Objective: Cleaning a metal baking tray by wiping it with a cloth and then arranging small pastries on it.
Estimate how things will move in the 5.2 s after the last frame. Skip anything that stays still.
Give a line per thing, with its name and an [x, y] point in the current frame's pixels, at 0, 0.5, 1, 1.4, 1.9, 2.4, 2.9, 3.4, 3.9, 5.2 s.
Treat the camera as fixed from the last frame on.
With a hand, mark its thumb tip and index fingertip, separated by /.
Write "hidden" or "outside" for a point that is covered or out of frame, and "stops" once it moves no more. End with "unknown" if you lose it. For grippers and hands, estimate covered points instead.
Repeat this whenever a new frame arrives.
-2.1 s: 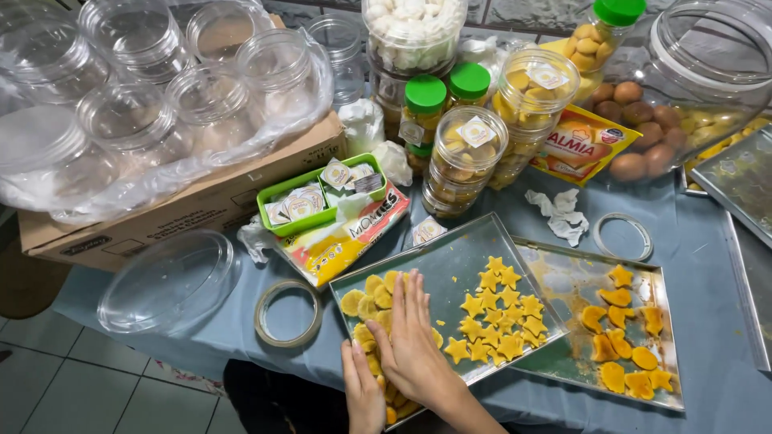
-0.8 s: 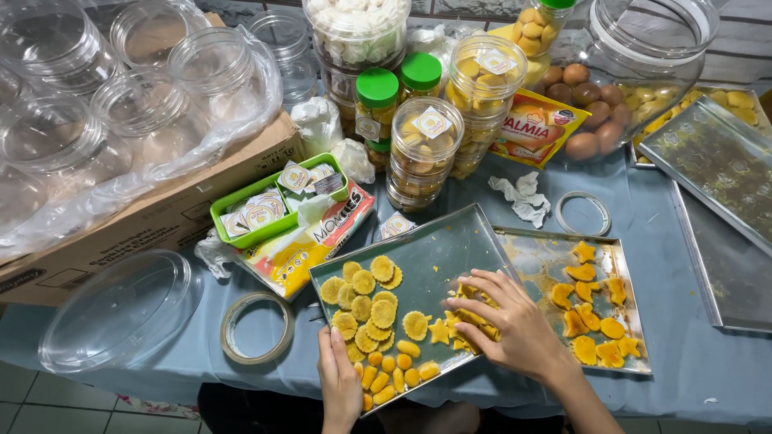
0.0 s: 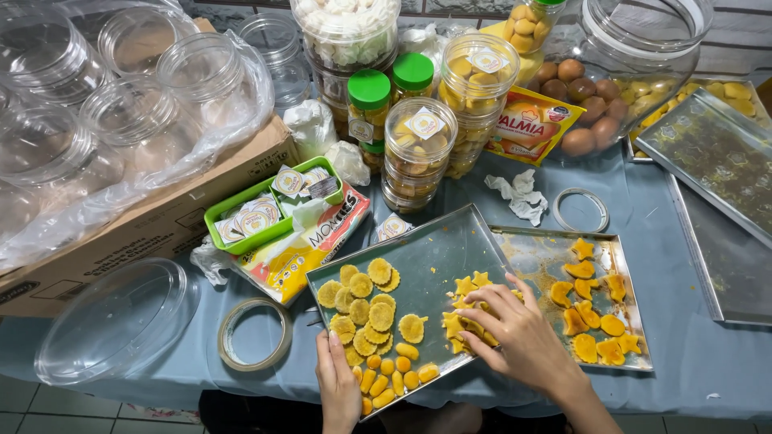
bunch of yellow star cookies: [473, 313] [481, 306] [489, 309] stops
handful of orange glazed cookies: [577, 274] [577, 274] [564, 282] [572, 294] [578, 277] [433, 260] [440, 256] stops
handful of orange glazed cookies: hidden hidden hidden hidden hidden hidden hidden [583, 321] [580, 324] [471, 230]
right hand: [461, 335]/[459, 316] [473, 341]/[464, 317] [537, 301]/[550, 259] [559, 281]/[569, 293] [559, 260]/[567, 280] [408, 254]/[430, 249] [474, 263]/[444, 242] [591, 283]/[585, 261] [571, 316]/[582, 319] [467, 212]/[462, 224]

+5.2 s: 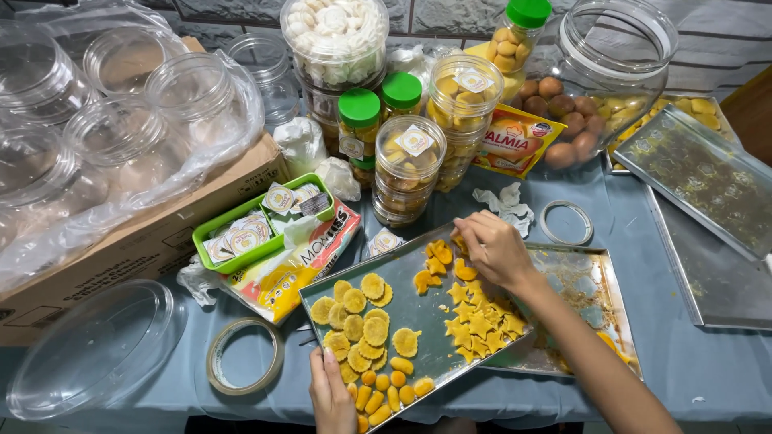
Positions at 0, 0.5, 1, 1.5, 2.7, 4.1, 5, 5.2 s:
handful of orange glazed cookies: hidden [573, 347] [579, 363] [587, 362] [430, 264] [402, 274] stops
round orange cookie: [583, 361] [583, 361] [583, 361] [583, 361] hidden [600, 369] [593, 376] [555, 325]
right hand: [458, 226]/[453, 237] [551, 355]/[543, 310] [552, 356]/[572, 361] [560, 353]/[575, 361] [417, 240]/[413, 251] [580, 343]/[593, 366] [581, 356]/[581, 368] [538, 298]/[579, 326]

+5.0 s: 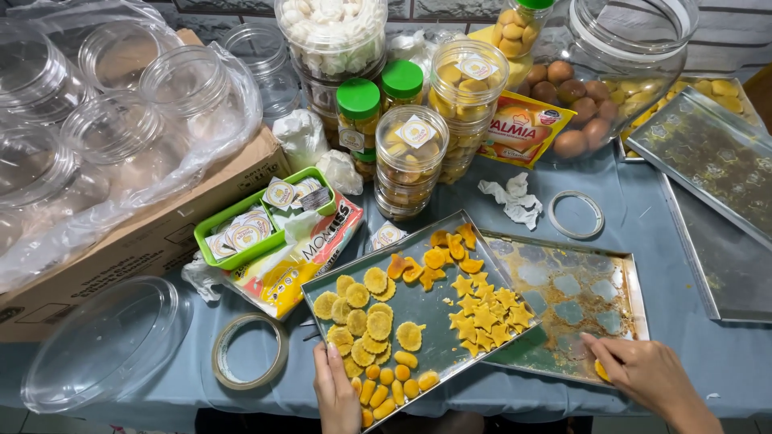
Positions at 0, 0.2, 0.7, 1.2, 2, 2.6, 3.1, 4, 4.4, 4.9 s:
metal tray of assorted cookies: [417, 313] [411, 316] [388, 321] [380, 328] [382, 336] [429, 344] [488, 349] [621, 336] stops
metal tray with orange baking stains: [560, 309] [560, 309] [560, 309] [560, 309] [560, 309] [561, 306] [735, 323] [592, 297] [535, 291] [521, 284]
handful of orange glazed cookies: [405, 268] [405, 268] [399, 266] [424, 245] [424, 249] [424, 249] [424, 249] hidden hidden hidden
round orange cookie: [602, 369] [562, 317] [410, 270] [439, 237] [439, 237] [439, 237] [439, 237] hidden hidden hidden
left hand: [329, 346]/[343, 345] [331, 345]/[344, 347] [332, 346]/[345, 341] [337, 343]/[347, 341] [336, 346]/[349, 343] [329, 344]/[347, 339] [335, 338]/[351, 338] [445, 309]/[419, 278] [424, 288]/[408, 280] [429, 288]/[433, 301]
right hand: [589, 349]/[589, 361] [544, 291]/[587, 319] [397, 255]/[400, 253] [411, 275]/[405, 265] [426, 324]/[414, 297] [634, 336]/[641, 346] outside [709, 338]/[710, 344] [714, 273]/[679, 263] [718, 228]/[727, 221]

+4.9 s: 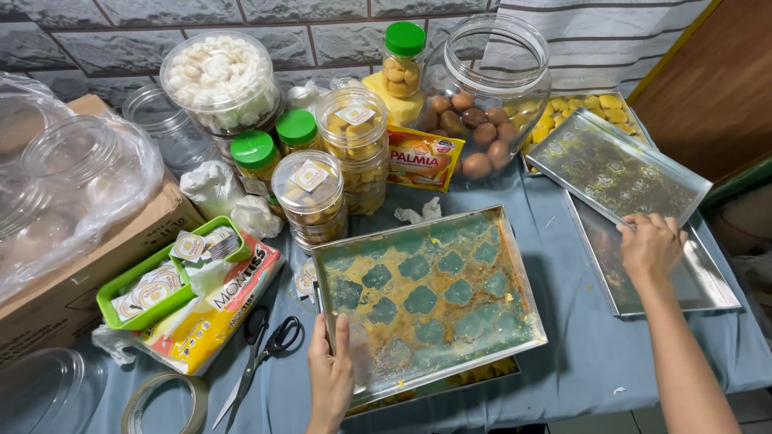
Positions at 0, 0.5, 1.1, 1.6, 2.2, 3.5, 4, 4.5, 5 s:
metal tray with orange baking stains: [426, 304] [391, 292] [439, 364] [422, 356] [355, 329] [437, 302] [415, 319] [429, 344] [428, 345]
metal tray with star-shaped marks: [619, 172] [621, 181] [629, 189] [649, 193] [484, 262] [450, 311] [418, 302] [431, 331] [435, 338]
plain shiny metal tray: [651, 259] [651, 259] [651, 259] [651, 259] [651, 259] [651, 259] [651, 259] [657, 233] [437, 340]
left hand: [341, 318]/[350, 330] [330, 361]/[295, 352] [351, 429]/[354, 410] [335, 405]/[320, 394] [302, 326]/[303, 314] [332, 338]/[338, 341] [319, 322]/[317, 290] [322, 329]/[322, 320] [309, 329]/[331, 312]
right hand: [621, 226]/[626, 218] [630, 236]/[634, 235] [638, 241]/[640, 241] [659, 257]/[665, 264] [549, 354]/[532, 348] [489, 294]/[502, 274] [562, 249]/[567, 229] [651, 283]/[656, 294] [534, 399]/[527, 396]

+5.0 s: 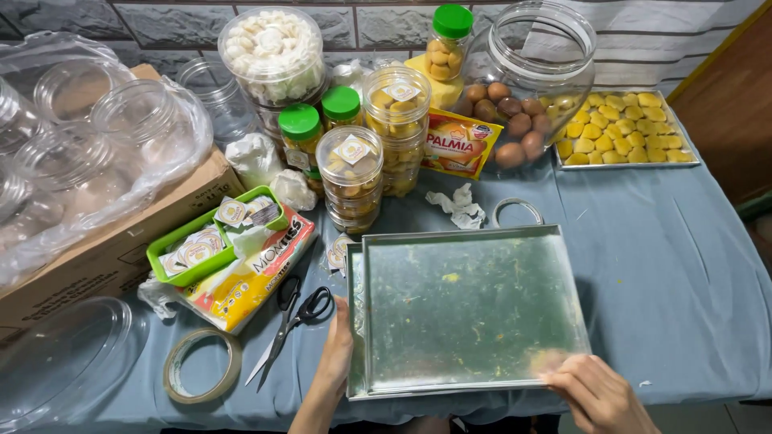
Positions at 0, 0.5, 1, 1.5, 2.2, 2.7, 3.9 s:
metal tray with orange baking stains: [452, 323] [458, 220] [471, 279] [448, 289] [458, 307] [463, 308] [473, 302]
metal tray with star-shaped marks: [456, 319] [464, 232] [476, 303] [453, 284] [467, 301] [471, 303] [473, 301]
plain shiny metal tray: [470, 309] [474, 285] [488, 336] [463, 276] [471, 288] [468, 291] [469, 300]
left hand: [337, 299]/[355, 289] [372, 304]/[359, 270] [363, 292]/[377, 291] [351, 268]/[345, 259] [353, 278]/[360, 263] [366, 282]/[361, 265] [369, 299]/[361, 260]
right hand: [554, 383]/[547, 380] [549, 287]/[561, 252] [554, 305]/[523, 257] [562, 257]/[560, 251] [553, 282]/[552, 283] [554, 285]/[554, 300] [562, 300]/[571, 323]

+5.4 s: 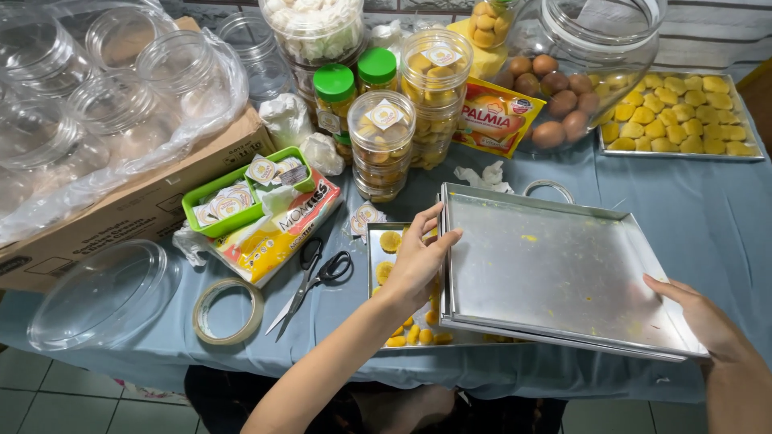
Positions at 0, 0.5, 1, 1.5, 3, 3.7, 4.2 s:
metal tray with orange baking stains: [560, 275] [624, 277] [664, 283] [682, 274] [661, 260] stops
metal tray with star-shaped marks: [560, 272] [624, 275] [664, 282] [682, 273] [661, 259] stops
plain shiny metal tray: [561, 269] [624, 274] [665, 281] [682, 271] [661, 257] stops
crumpled white tissue: [485, 178] [485, 178] [485, 178] [485, 178] [447, 247] [454, 274] [447, 178]
left hand: [458, 230]/[446, 204] [525, 215]/[518, 198] [361, 260]/[362, 251] [362, 281]/[364, 273] [383, 293]/[382, 286] [402, 288]/[403, 282] [397, 311]/[398, 310]
right hand: [646, 276]/[650, 278] [730, 307]/[716, 305] [748, 318]/outside [610, 281]/[609, 266] [454, 252]/[452, 243] [466, 277]/[459, 277] [449, 235]/[453, 224]

